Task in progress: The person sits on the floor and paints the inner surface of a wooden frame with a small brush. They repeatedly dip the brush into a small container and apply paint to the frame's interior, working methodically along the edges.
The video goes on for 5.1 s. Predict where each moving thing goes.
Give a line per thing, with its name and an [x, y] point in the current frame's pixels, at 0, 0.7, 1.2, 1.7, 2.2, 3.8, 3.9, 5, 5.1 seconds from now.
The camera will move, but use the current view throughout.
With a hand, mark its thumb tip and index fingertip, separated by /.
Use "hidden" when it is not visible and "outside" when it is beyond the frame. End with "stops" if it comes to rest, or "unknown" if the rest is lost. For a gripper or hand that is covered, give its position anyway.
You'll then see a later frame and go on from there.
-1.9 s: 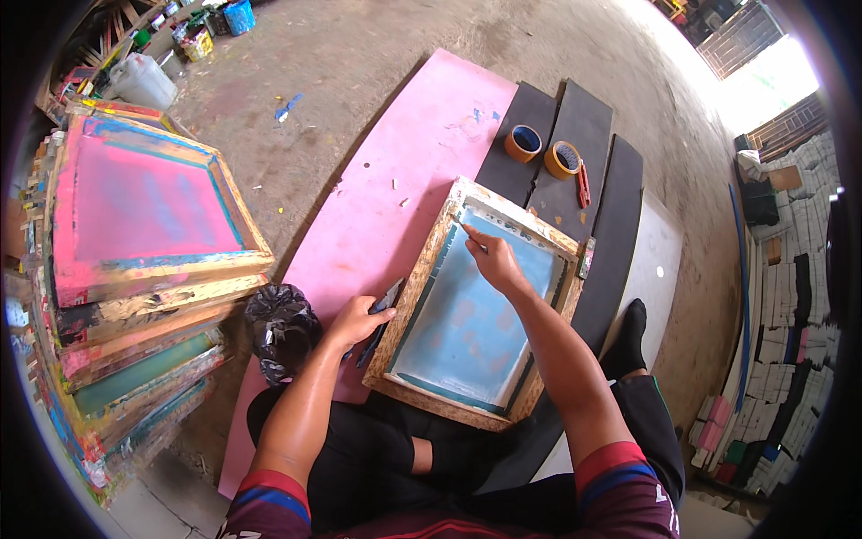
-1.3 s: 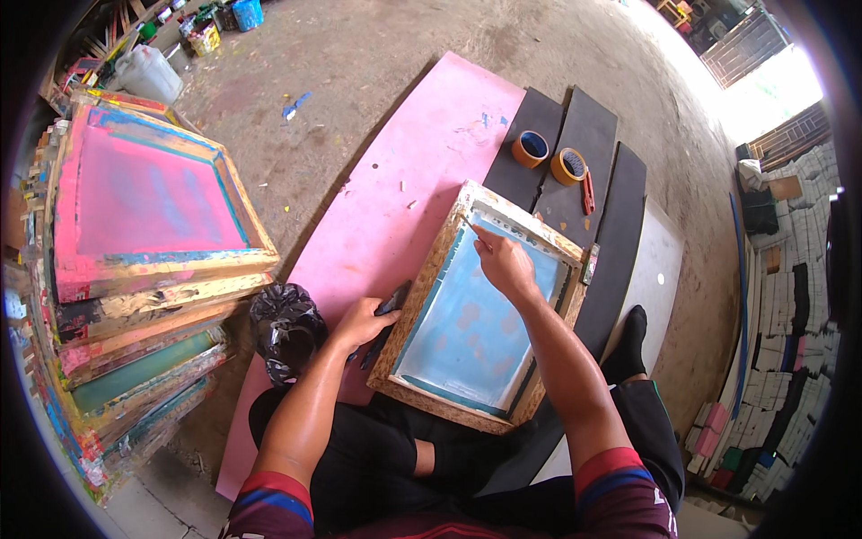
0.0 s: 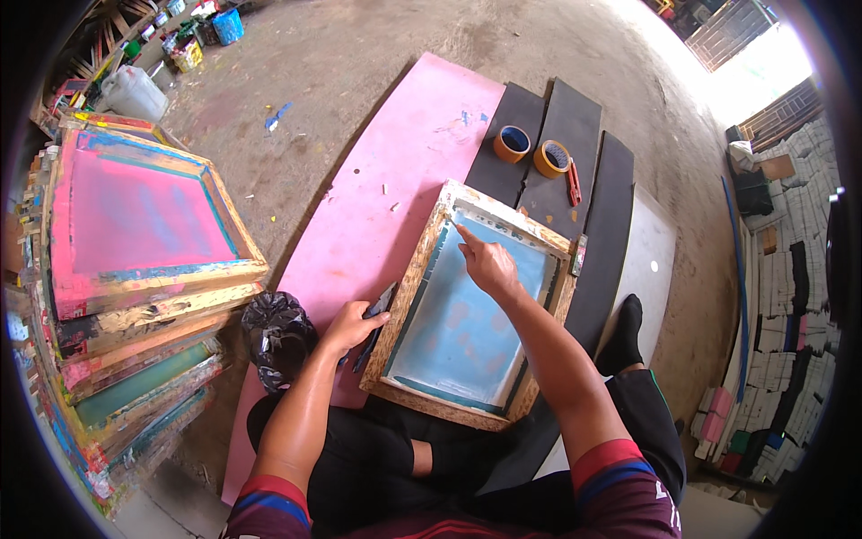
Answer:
right hand: [464, 248]/[465, 228] [464, 239]/[460, 226] [465, 235]/[458, 229] [464, 253]/[461, 236] [464, 255]/[460, 239] stops

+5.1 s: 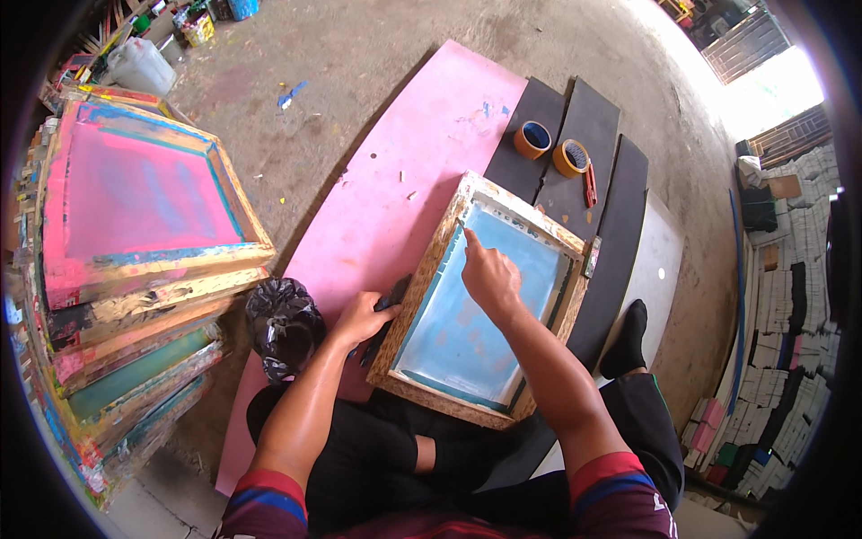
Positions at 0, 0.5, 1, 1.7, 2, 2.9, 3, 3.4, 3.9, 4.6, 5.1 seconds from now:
right hand: [468, 253]/[467, 236] [466, 254]/[467, 236] [470, 246]/[468, 229] [477, 233]/[474, 213] [471, 250]/[469, 235] [466, 253]/[464, 239] [466, 258]/[466, 242] [467, 254]/[465, 243] [469, 250]/[466, 232] [467, 245]/[464, 235] [475, 252]/[473, 235]

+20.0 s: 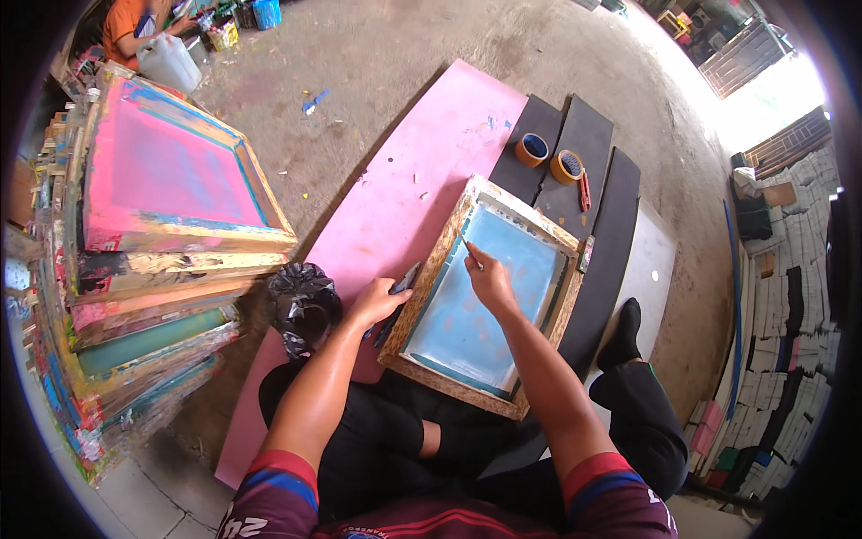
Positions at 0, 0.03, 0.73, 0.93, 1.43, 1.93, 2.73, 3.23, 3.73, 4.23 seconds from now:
small thin brush-like tool: [470, 251] [469, 252] [457, 275] [463, 274] [467, 276] [471, 244] [461, 244] [457, 244] [453, 243] [461, 236]
blue-handled pliers: [400, 290] [398, 289] [396, 298] [397, 294] [378, 312] [373, 309] [371, 319] [371, 319] [368, 313] [377, 305]
left hand: [410, 292]/[398, 297] [410, 291]/[397, 296] [406, 303]/[391, 294] [411, 306]/[390, 291] [402, 325]/[372, 309] [394, 325]/[365, 313] [397, 330]/[364, 321] [399, 331]/[363, 316] [395, 326]/[360, 311] [403, 318]/[368, 304]
right hand: [465, 260]/[469, 243] [464, 261]/[468, 244] [444, 294]/[464, 268] [452, 295]/[466, 277] [467, 302]/[471, 273] [482, 261]/[472, 237] [468, 257]/[458, 241] [467, 263]/[460, 245] [459, 262]/[450, 242] [463, 242]/[455, 230]

